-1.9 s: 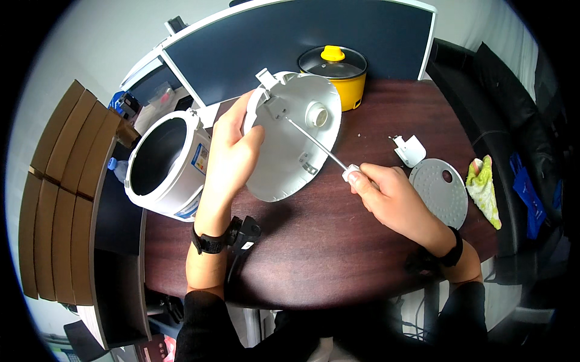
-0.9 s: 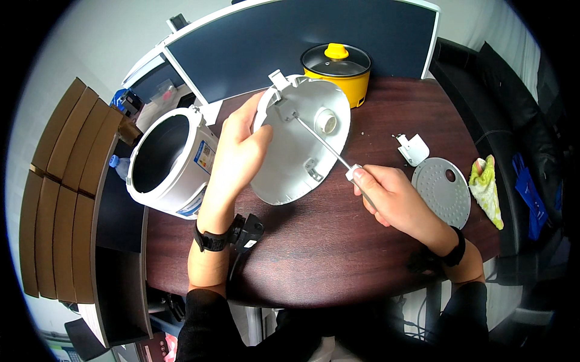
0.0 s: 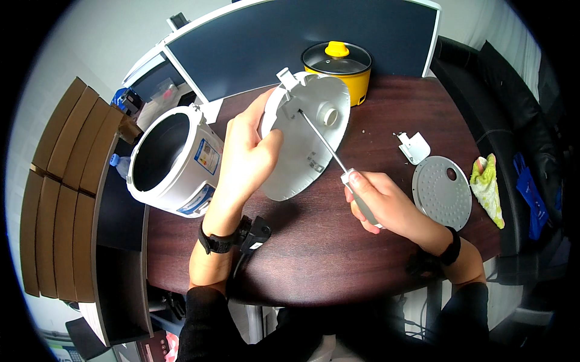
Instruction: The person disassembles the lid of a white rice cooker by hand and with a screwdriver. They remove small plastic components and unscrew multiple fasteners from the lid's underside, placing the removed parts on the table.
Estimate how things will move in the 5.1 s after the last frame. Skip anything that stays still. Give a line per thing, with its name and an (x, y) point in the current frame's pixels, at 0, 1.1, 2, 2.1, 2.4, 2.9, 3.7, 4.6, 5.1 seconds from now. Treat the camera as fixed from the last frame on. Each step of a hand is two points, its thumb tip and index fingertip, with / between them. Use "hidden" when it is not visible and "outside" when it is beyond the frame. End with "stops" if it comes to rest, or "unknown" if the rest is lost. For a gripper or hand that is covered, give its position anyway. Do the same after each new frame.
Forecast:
white rice cooker lid: (304, 134) (298, 140) (327, 143) (326, 137) (328, 130) (320, 119) (269, 154) (271, 160) (257, 153)
screwdriver with grey and white handle: (346, 173) (362, 156) (403, 105) (405, 103) (408, 102) (404, 106) (340, 214) (333, 218) (313, 229)
left hand: (274, 132)/(282, 94) (267, 127)/(280, 100) (273, 155)/(300, 105) (270, 153)/(294, 104) (247, 147)/(288, 117) (263, 137)/(291, 117) (240, 189)/(259, 158) (237, 198)/(258, 156) (230, 195)/(248, 150)
right hand: (352, 173)/(352, 202) (365, 164)/(380, 179) (387, 122)/(387, 123) (388, 120)/(388, 122) (392, 116)/(390, 119) (397, 110)/(395, 122) (342, 225)/(351, 213) (335, 227)/(348, 227) (322, 224)/(315, 249)

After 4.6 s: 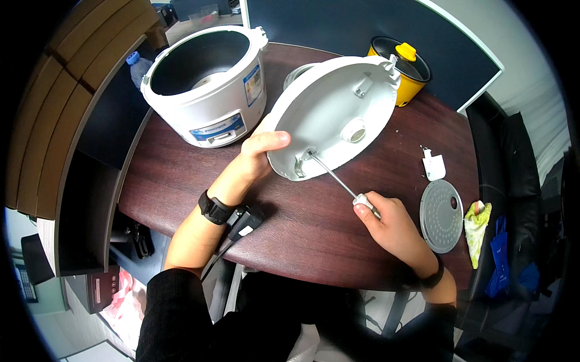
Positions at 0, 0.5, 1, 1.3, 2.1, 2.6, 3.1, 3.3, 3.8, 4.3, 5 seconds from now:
white rice cooker lid: (331, 116) (321, 103) (322, 111) (321, 105) (321, 107) (317, 104) (320, 109) (318, 106) (322, 112) (321, 108) (320, 106)
screwdriver with grey and white handle: (356, 197) (335, 201) (352, 189) (339, 195) (345, 194) (343, 195) (342, 196) (337, 198) (354, 191) (340, 199) (342, 197)
left hand: (286, 139)/(310, 108) (280, 132)/(303, 97) (288, 127)/(308, 100) (286, 131)/(304, 98) (286, 131)/(307, 99) (282, 124)/(303, 97) (288, 132)/(308, 96) (287, 132)/(307, 97) (290, 133)/(311, 98) (289, 130)/(307, 97) (289, 135)/(308, 98)
right hand: (357, 206)/(365, 211) (347, 199)/(330, 222) (352, 199)/(361, 198) (345, 197)/(339, 213) (349, 196)/(350, 210) (351, 191)/(343, 214) (347, 196)/(343, 214) (346, 193)/(335, 217) (351, 197)/(363, 200) (347, 193)/(338, 217) (350, 191)/(340, 215)

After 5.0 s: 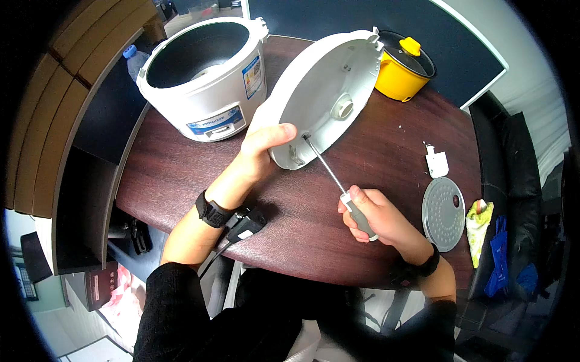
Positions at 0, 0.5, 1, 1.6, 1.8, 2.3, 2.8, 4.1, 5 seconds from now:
white rice cooker lid: (324, 98) (321, 100) (322, 97) (324, 100) (326, 104) (324, 102) (322, 104) (320, 99) (325, 111)
screwdriver with grey and white handle: (344, 193) (346, 195) (341, 194) (345, 196) (354, 188) (340, 195) (353, 187) (339, 192) (353, 183)
left hand: (290, 128)/(311, 90) (286, 116)/(306, 92) (288, 124)/(307, 87) (295, 124)/(311, 91) (293, 124)/(312, 93) (294, 128)/(313, 91) (293, 117)/(311, 93) (282, 118)/(299, 87) (295, 108)/(312, 101)
right hand: (353, 187)/(342, 212) (354, 186)/(345, 213) (350, 188)/(338, 215) (355, 184)/(343, 216) (353, 191)/(362, 201) (345, 191)/(337, 215) (353, 195)/(361, 202) (344, 197)/(335, 212) (353, 195)/(364, 191)

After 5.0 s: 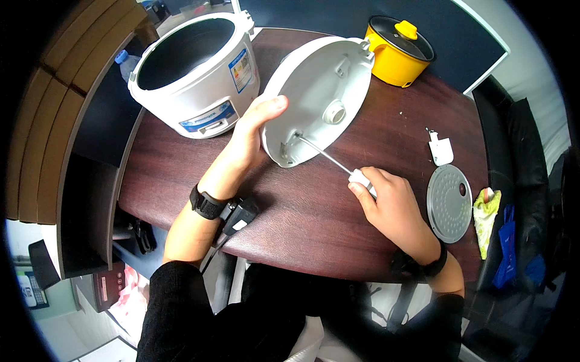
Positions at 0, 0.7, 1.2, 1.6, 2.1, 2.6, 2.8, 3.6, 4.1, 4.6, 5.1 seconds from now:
white rice cooker lid: (316, 100) (314, 98) (318, 105) (335, 120) (342, 107) (321, 99) (325, 101) stops
screwdriver with grey and white handle: (352, 174) (339, 181) (418, 140) (428, 132) (426, 130) (374, 164) (362, 172) (354, 180) (347, 182) (338, 189) (337, 195)
left hand: (282, 98)/(304, 90) (283, 97)/(301, 90) (254, 80)/(286, 77) (258, 94)/(304, 94) (285, 115)/(317, 108) (291, 104)/(309, 98) (295, 106)/(312, 98) (301, 111)/(318, 101) (297, 119)/(312, 112) stops
right hand: (352, 185)/(364, 181) (343, 185)/(339, 200) (391, 144)/(403, 159) (406, 128)/(406, 142) (404, 126)/(401, 131) (379, 174)/(382, 163) (365, 182)/(368, 173) (354, 190)/(361, 189) (347, 191)/(350, 197) (341, 193)/(332, 206) (343, 192)/(327, 211)

